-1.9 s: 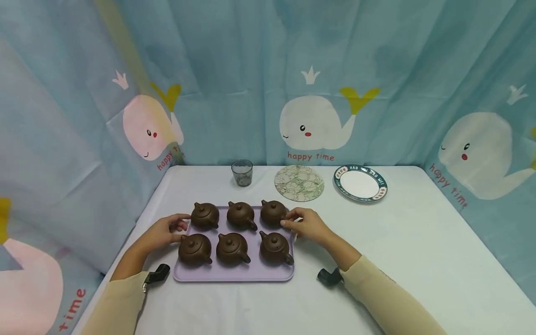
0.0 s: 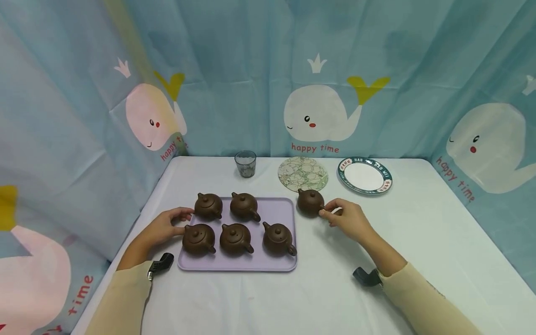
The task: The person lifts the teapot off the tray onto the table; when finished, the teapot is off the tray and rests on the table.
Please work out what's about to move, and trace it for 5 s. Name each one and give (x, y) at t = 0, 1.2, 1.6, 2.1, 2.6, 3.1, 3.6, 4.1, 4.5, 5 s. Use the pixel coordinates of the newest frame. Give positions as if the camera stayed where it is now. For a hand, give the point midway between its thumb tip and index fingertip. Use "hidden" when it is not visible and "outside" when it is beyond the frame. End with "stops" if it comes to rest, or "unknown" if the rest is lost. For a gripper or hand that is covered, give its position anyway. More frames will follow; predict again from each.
brown clay teapot: (277, 238) (317, 203) (349, 195) (349, 202) stops
brown clay teapot: (235, 238) (235, 238) (235, 238) (235, 238) (235, 238) (235, 238) (235, 238) (236, 240) (243, 235) (265, 220)
right hand: (317, 215) (329, 218) (359, 209) (358, 213) (360, 208) (283, 236) (242, 253) (244, 250) (254, 243) (277, 230)

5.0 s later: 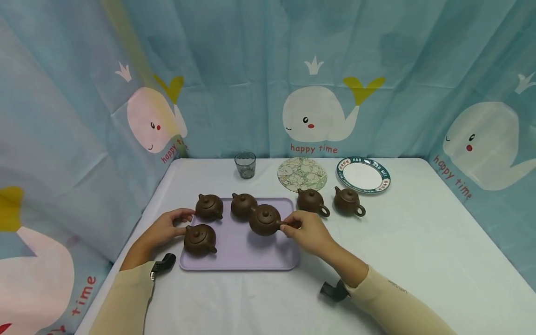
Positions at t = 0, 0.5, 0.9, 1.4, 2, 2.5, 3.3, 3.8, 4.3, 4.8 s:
brown clay teapot: (265, 220) (297, 199) (323, 191) (362, 189) (380, 198) (380, 202) stops
right hand: (277, 229) (311, 209) (337, 199) (378, 196) (396, 204) (395, 210) (321, 198) (263, 209) (251, 219) (251, 219)

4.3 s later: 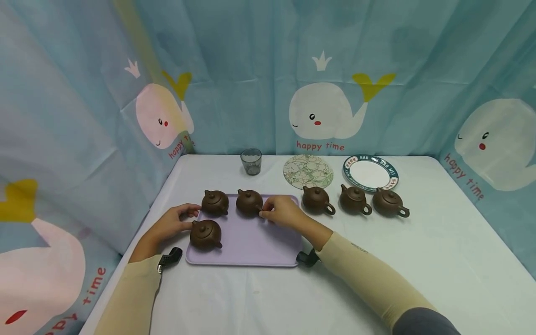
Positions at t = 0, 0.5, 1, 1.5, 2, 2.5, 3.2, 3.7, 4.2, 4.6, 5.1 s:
brown clay teapot: (249, 203) (250, 204) (264, 203) (292, 212) (313, 229) (318, 234) stops
right hand: (256, 216) (256, 216) (273, 217) (304, 229) (328, 246) (333, 251) (323, 237) (259, 247) (219, 248) (210, 249) (207, 246)

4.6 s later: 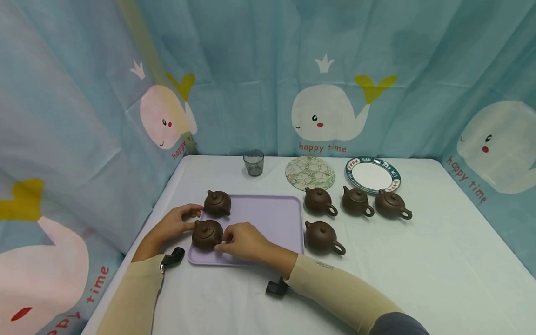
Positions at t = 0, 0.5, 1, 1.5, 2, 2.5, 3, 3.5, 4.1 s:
brown clay teapot: (207, 235) (206, 235) (205, 238) (225, 229) (267, 215) (303, 212) (334, 217) (353, 228) (362, 239)
right hand: (213, 249) (210, 246) (214, 244) (235, 237) (280, 224) (318, 221) (351, 228) (370, 240) (379, 249)

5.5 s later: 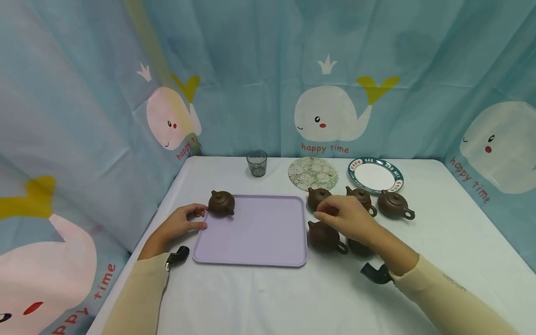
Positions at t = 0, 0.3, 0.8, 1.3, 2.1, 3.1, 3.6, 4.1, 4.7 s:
brown clay teapot: (221, 204) (221, 204) (221, 204) (221, 204) (224, 204) (245, 192) (276, 185) (304, 192) (347, 203)
right hand: (312, 217) (270, 217) (236, 215) (224, 211) (226, 210) (251, 199) (285, 193) (315, 198) (362, 212)

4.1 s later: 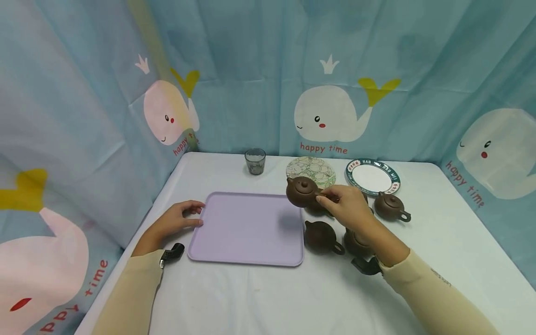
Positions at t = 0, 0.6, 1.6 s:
brown clay teapot: (302, 192) (345, 204) (400, 237)
right hand: (313, 198) (360, 213) (416, 249)

